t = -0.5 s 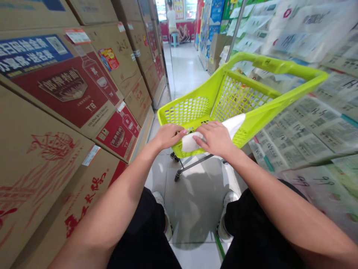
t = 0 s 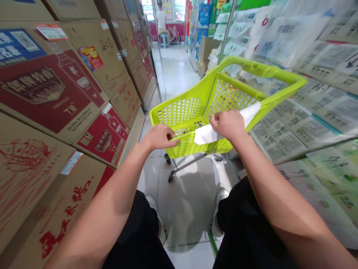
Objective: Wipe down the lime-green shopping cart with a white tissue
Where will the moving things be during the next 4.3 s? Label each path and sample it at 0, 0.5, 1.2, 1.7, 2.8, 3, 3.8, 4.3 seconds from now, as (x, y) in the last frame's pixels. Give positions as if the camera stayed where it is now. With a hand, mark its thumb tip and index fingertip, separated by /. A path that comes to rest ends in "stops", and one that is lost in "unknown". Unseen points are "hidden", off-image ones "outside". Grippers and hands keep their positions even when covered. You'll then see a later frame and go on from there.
lime-green shopping cart: (210, 111) (220, 117) (222, 117) (220, 115) (214, 110) (213, 108) (209, 108) (212, 106)
white tissue: (225, 126) (246, 127) (211, 139) (206, 140) (201, 135) (202, 131) (217, 125) (203, 129)
left hand: (178, 141)/(168, 143) (182, 142)/(172, 143) (184, 141)/(175, 144) (183, 141)/(176, 143) (184, 136)/(177, 138) (180, 134)/(172, 140) (176, 131)/(166, 139) (172, 126)/(166, 135)
right hand: (213, 116)/(218, 123) (226, 115)/(229, 124) (196, 134)/(203, 135) (191, 133)/(197, 135) (214, 119)/(211, 122) (215, 110)/(210, 107) (198, 126)/(201, 127) (185, 131)/(193, 129)

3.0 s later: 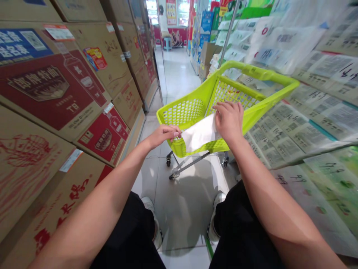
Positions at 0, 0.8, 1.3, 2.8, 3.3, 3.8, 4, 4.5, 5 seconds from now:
lime-green shopping cart: (213, 111) (209, 110) (212, 108) (206, 113) (210, 111) (211, 110) (208, 110) (206, 110) (204, 110)
white tissue: (201, 132) (216, 127) (202, 130) (203, 130) (212, 127) (188, 135) (218, 124) (189, 133) (191, 133)
left hand: (180, 135)/(172, 141) (175, 132)/(165, 139) (172, 127)/(166, 135) (161, 125)/(165, 133) (166, 125)/(164, 134) (164, 129)/(161, 135) (161, 128)/(162, 134) (160, 129)/(159, 135) (162, 128)/(164, 131)
right hand: (215, 112)/(210, 110) (198, 127)/(201, 129) (185, 132)/(193, 130) (186, 126)/(195, 130) (198, 118)/(207, 125) (176, 131)/(178, 128) (206, 115)/(209, 117) (183, 131)/(183, 127) (178, 139)/(180, 125)

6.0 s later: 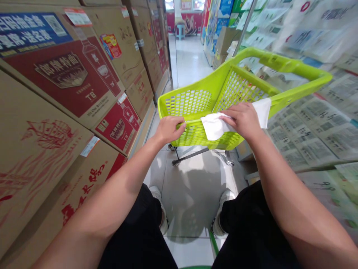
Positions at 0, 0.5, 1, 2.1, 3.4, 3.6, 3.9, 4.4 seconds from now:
white tissue: (236, 120) (221, 125) (225, 124) (202, 130) (228, 119) (224, 119) (224, 118) (215, 121)
left hand: (184, 125)/(182, 130) (181, 120)/(176, 131) (185, 122)/(179, 133) (185, 120)/(180, 122) (186, 116)/(183, 124) (187, 116)/(182, 124) (187, 117)/(183, 124) (181, 118)/(180, 116)
right hand: (219, 118)/(218, 116) (206, 124)/(207, 121) (202, 126)/(208, 125) (186, 130)/(193, 126) (209, 113)/(210, 120) (204, 114)/(206, 119) (203, 114)/(211, 118) (197, 112)/(203, 117)

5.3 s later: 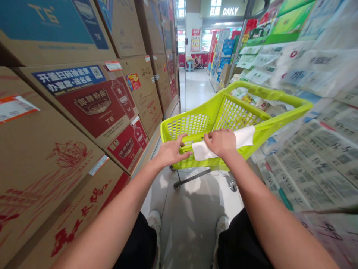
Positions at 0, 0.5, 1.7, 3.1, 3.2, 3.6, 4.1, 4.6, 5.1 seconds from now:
lime-green shopping cart: (219, 129) (218, 128) (217, 127) (219, 129) (217, 129) (218, 129) (211, 128) (195, 129) (189, 131)
white tissue: (224, 143) (228, 139) (225, 140) (221, 144) (241, 138) (215, 144) (236, 137) (235, 126) (184, 150)
left hand: (190, 152)/(185, 136) (188, 145)/(185, 136) (188, 146)/(186, 137) (183, 155)/(180, 150) (182, 154)/(178, 149) (182, 154)/(179, 148) (166, 143)/(163, 138) (163, 132)/(161, 118) (157, 126)/(161, 125)
right hand: (205, 135)/(209, 140) (211, 132)/(215, 137) (205, 136)/(210, 140) (208, 135)/(213, 140) (227, 126)/(229, 130) (200, 140)/(206, 143) (225, 128)/(225, 129) (232, 126)/(235, 119) (197, 142)/(200, 143)

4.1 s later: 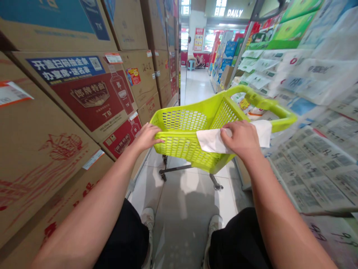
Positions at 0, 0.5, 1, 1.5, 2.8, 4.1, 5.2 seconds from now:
lime-green shopping cart: (210, 129) (194, 129) (188, 130) (194, 132) (201, 132) (191, 128) (193, 128)
white tissue: (234, 138) (234, 128) (183, 149) (163, 143) (240, 128) (214, 122) (234, 122)
left hand: (164, 141)/(162, 136) (162, 129)/(160, 116) (156, 123)/(160, 123) (148, 111)/(155, 131) (163, 111)/(176, 122) (164, 113)/(173, 122) (164, 114)/(171, 121)
right hand: (223, 129)/(224, 130) (231, 127)/(235, 121) (197, 141)/(200, 143) (180, 137)/(179, 135) (207, 118)/(217, 123) (195, 134)/(191, 120) (223, 119)/(221, 109)

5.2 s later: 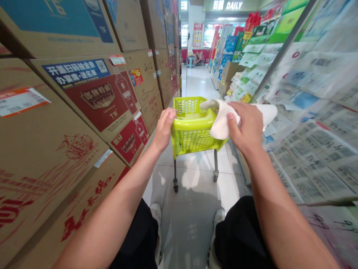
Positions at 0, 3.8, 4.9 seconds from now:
lime-green shopping cart: (199, 125) (200, 134) (197, 128)
white tissue: (238, 117) (189, 145) (208, 146)
left hand: (171, 113)/(177, 119) (172, 128)/(175, 130) (193, 136)/(194, 130)
right hand: (227, 115)/(224, 106) (178, 140)/(180, 139) (193, 136)/(194, 137)

